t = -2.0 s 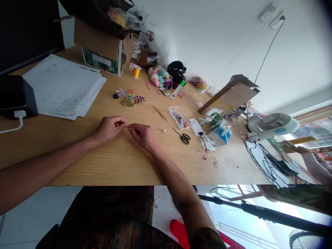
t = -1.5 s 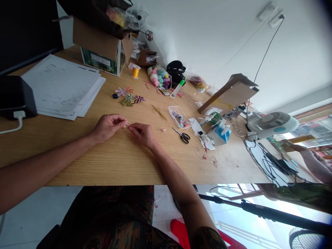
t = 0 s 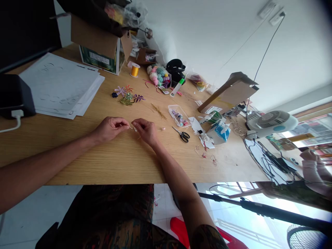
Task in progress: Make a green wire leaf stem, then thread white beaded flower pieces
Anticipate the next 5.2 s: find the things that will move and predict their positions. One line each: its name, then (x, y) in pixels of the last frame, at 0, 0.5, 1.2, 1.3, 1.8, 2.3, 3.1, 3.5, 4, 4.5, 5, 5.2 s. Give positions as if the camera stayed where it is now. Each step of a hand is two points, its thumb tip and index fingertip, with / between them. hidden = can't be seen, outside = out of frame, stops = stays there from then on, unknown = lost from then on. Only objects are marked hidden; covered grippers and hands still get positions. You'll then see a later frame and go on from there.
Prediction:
thin wire strand with pale pink-white flower pieces: (132, 127) (127, 125) (126, 125) (127, 125) (127, 125) (133, 128) (133, 128) (126, 125) (128, 124) (127, 121) (130, 124) (129, 123)
left hand: (130, 127)/(129, 128) (128, 124)/(126, 126) (128, 123)/(126, 125) (128, 125)/(127, 126) (128, 121)/(126, 123) (129, 128)/(129, 130) (130, 128)/(129, 130) (127, 123)/(126, 124) (129, 124)/(128, 124) (128, 119)/(125, 120) (130, 124)/(128, 125) (130, 125)/(128, 126)
right hand: (132, 123)/(131, 125) (128, 128)/(126, 129) (126, 129)/(123, 130) (128, 128)/(125, 128) (128, 127)/(126, 128) (133, 122)/(131, 124) (132, 123)/(131, 125) (126, 129)/(123, 130) (130, 124)/(129, 127) (131, 122)/(129, 123) (132, 117)/(132, 124) (131, 118)/(132, 123)

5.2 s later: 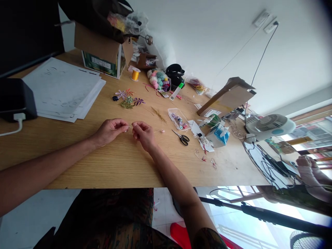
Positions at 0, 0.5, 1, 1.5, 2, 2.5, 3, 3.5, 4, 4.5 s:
right hand: (132, 121)/(132, 126) (129, 126)/(129, 123) (128, 127)/(128, 123) (127, 130)/(126, 132) (129, 129)/(129, 131) (131, 126)/(132, 130) (129, 125)/(130, 129) (132, 123)/(132, 127) stops

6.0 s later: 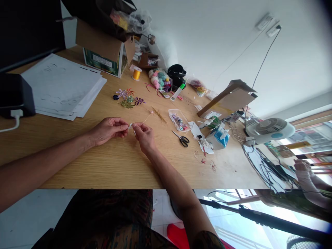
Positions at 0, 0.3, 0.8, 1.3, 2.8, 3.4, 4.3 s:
right hand: (132, 123)/(133, 127) (132, 123)/(132, 127) (130, 124)/(131, 129) (129, 125)/(136, 132) (126, 127)/(128, 132) (128, 127)/(130, 127) (129, 128)/(131, 129)

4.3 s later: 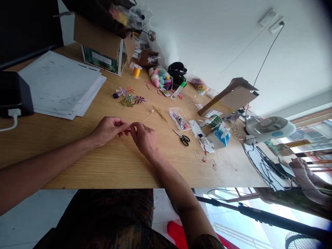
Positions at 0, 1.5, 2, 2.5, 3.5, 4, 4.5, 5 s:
left hand: (132, 126)/(130, 129) (133, 132)/(131, 131) (133, 131)/(132, 132) (133, 131)/(131, 131) (130, 126)/(127, 128) (130, 122)/(126, 123) stops
right hand: (130, 127)/(131, 128) (134, 125)/(132, 127) (134, 124)/(132, 125) (135, 123)/(133, 125) (134, 125)/(132, 126) (130, 128)/(129, 126) (127, 131)/(123, 129) (124, 133)/(121, 128)

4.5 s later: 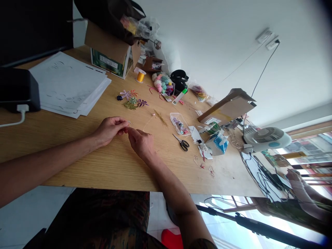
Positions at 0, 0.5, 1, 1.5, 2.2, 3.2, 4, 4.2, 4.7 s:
thin wire strand with pale pink-white flower pieces: (129, 127) (128, 125) (130, 123) (136, 130) (130, 124) (130, 125) (131, 125) (135, 128) (130, 124)
left hand: (132, 124)/(129, 126) (133, 123)/(128, 125) (132, 122)/(128, 123) (136, 130)/(132, 132) (131, 124)/(128, 126) (131, 125)/(129, 126) (133, 126)/(130, 126) (135, 129)/(132, 130) (132, 124)/(129, 126)
right hand: (129, 133)/(125, 130) (126, 135)/(123, 129) (133, 128)/(131, 129) (138, 124)/(135, 124) (131, 130)/(129, 131) (134, 128)/(131, 130) (134, 128)/(131, 129) (138, 124)/(136, 126) (130, 131)/(127, 132)

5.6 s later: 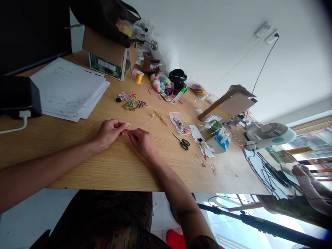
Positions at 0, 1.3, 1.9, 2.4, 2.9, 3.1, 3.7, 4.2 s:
thin wire strand with pale pink-white flower pieces: (129, 126) (135, 133) (129, 127) (131, 128) (134, 132) (133, 129) (134, 132) (131, 128)
left hand: (131, 126)/(128, 128) (134, 134)/(132, 135) (131, 127)/(128, 129) (132, 129)/(130, 130) (134, 132)/(132, 134) (133, 130)/(131, 132) (134, 132)/(131, 134) (132, 128)/(129, 129)
right hand: (128, 133)/(126, 134) (135, 127)/(133, 129) (131, 130)/(129, 132) (131, 130)/(129, 132) (137, 126)/(134, 128) (134, 128)/(132, 130) (136, 127)/(133, 128) (130, 130)/(128, 133)

